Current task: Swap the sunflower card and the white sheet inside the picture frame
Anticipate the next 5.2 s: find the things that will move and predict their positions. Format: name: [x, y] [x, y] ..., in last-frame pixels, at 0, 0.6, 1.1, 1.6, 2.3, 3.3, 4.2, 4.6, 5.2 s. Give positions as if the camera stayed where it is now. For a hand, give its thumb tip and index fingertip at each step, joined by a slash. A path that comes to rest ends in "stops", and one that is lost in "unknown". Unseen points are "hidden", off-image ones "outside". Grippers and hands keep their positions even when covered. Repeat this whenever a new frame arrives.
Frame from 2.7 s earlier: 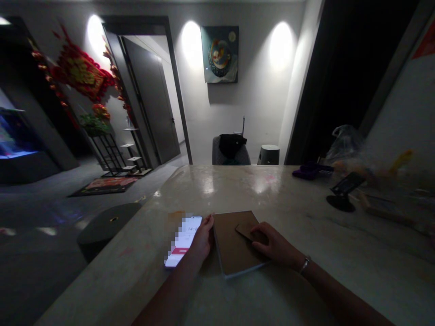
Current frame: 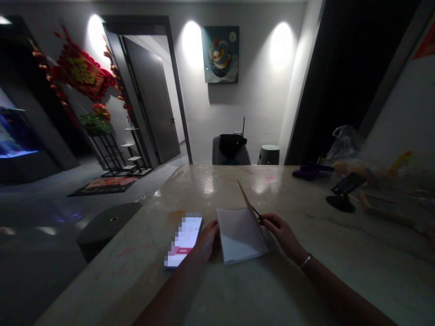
brown backing board with stand: [253, 214] [280, 208] [279, 209] stops
sunflower card with white back: [241, 233] [242, 232] [240, 230] [239, 229] [238, 229] [238, 228] [237, 226] [246, 223] [249, 215]
left hand: [224, 224]/[225, 220] [222, 226]/[222, 219] [220, 228]/[218, 214] [219, 228]/[215, 215] [218, 229]/[216, 217] [220, 229]/[219, 217] [218, 215]/[216, 208] [239, 235]/[244, 229] [232, 228]/[235, 220]
right hand: [263, 220]/[261, 219] [279, 217]/[275, 214] [280, 223]/[281, 218] [292, 218]/[293, 215] [262, 229]/[257, 226] [255, 241]/[252, 229] [253, 242]/[249, 229] [250, 240]/[242, 230] [258, 229]/[251, 221]

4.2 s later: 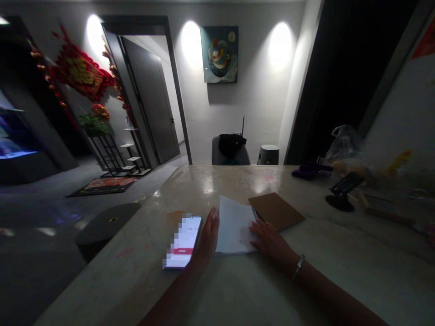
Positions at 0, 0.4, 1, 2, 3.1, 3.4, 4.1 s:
sunflower card with white back: [236, 226] [245, 223] [248, 215] [238, 223] [240, 231] stops
left hand: [217, 216]/[215, 208] [238, 235]/[243, 229] [231, 228]/[234, 220] [218, 233]/[216, 217] [220, 241]/[226, 240] [219, 239]/[225, 238] [218, 239]/[222, 233]
right hand: [252, 242]/[248, 229] [249, 240]/[241, 230] [256, 229]/[250, 221] [259, 228]/[257, 216] [265, 233]/[259, 232] [265, 235]/[259, 235] [266, 239]/[259, 237]

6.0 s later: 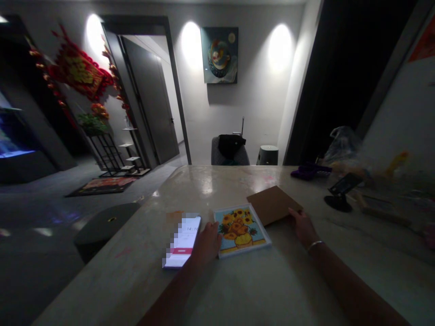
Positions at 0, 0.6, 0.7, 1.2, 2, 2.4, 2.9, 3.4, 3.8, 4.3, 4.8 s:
brown backing board with stand: [274, 205] [253, 212] [244, 216] [244, 222] [243, 224] [243, 225] [243, 226] [243, 227] [243, 228] stops
sunflower card with white back: [240, 228] [241, 229] [238, 232] [229, 242] hidden hidden hidden hidden hidden hidden hidden
left hand: [220, 234]/[219, 223] [222, 234]/[222, 227] [222, 234]/[222, 228] [222, 233]/[221, 225] [221, 235]/[223, 224] [222, 233]/[223, 223] [220, 233]/[224, 225] [225, 236]/[224, 225] [232, 245]/[224, 225] [230, 237]/[226, 221] [233, 234]/[230, 223]
right hand: [288, 208]/[289, 205] [265, 226]/[259, 219] [258, 233]/[252, 226] [263, 222]/[263, 213] [265, 220]/[263, 210] [265, 220]/[260, 213] [267, 223]/[260, 217] [267, 229]/[263, 223] [268, 236]/[260, 223] [267, 236]/[258, 220] [265, 235]/[257, 218]

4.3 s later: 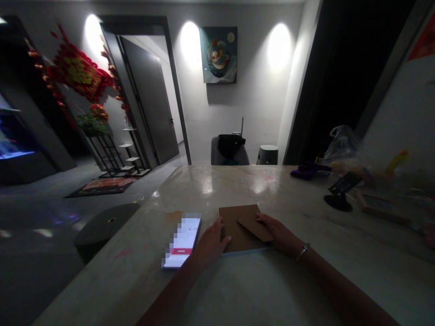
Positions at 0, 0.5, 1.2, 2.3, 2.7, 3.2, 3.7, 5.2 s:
left hand: [229, 237]/[225, 221] [232, 234]/[229, 223] [230, 250]/[226, 224] [221, 233]/[224, 230] [220, 231]/[223, 229] [219, 230]/[222, 217] [218, 229]/[218, 206] [215, 220]/[215, 207]
right hand: [265, 236]/[256, 220] [264, 235]/[256, 219] [263, 248]/[255, 221] [264, 227]/[258, 223] [265, 227]/[258, 223] [265, 226]/[259, 217] [268, 223]/[264, 206] [259, 232]/[251, 219]

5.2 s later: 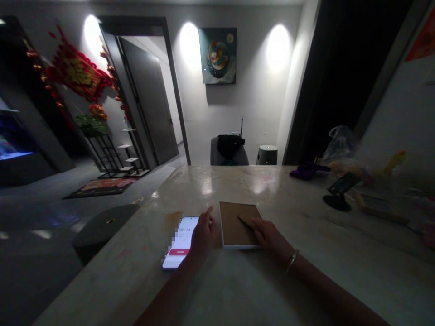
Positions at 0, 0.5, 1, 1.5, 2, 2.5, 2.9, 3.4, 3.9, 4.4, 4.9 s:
white picture frame: [241, 225] [255, 225] [245, 234] [245, 238] [244, 238] [244, 238] [244, 238] [243, 238] [245, 233] [233, 221] [235, 219]
sunflower card with white back: hidden [255, 225] [245, 234] [245, 238] [244, 238] [244, 238] [244, 238] [243, 238] [245, 233] [233, 221] [235, 218]
left hand: [214, 220]/[213, 207] [221, 225]/[221, 214] [222, 232]/[222, 220] [223, 229]/[222, 223] [214, 217]/[217, 242] [218, 219]/[220, 243] [216, 218]/[221, 239] [222, 226]/[221, 219] [222, 221]/[226, 227] [218, 218]/[223, 225] [224, 220]/[230, 222]
right hand: [257, 232]/[250, 219] [253, 234]/[247, 224] [256, 236]/[251, 233] [264, 222]/[265, 229] [278, 210]/[274, 230] [268, 216]/[269, 235] [268, 214]/[267, 230] [260, 229]/[258, 224] [264, 224]/[262, 222] [250, 244]/[245, 230] [257, 235]/[247, 223]

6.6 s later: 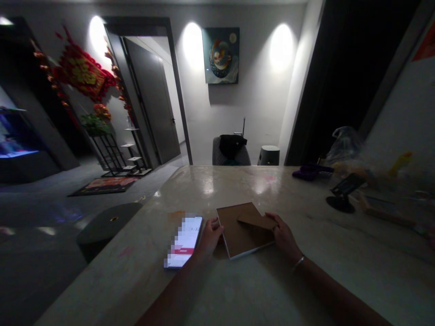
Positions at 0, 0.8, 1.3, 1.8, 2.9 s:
white picture frame: [244, 228] [244, 231] [244, 231] [244, 240] [249, 226]
brown backing board with stand: [244, 227] [244, 230] [244, 230] [244, 239] [249, 224]
left hand: [223, 226]/[219, 218] [224, 221]/[230, 221] [225, 220]/[232, 222] [219, 216]/[223, 217] unknown
right hand: [273, 226]/[265, 214] [265, 223]/[259, 223] [258, 243]/[252, 226] [261, 246]/[252, 231] [261, 232]/[257, 221]

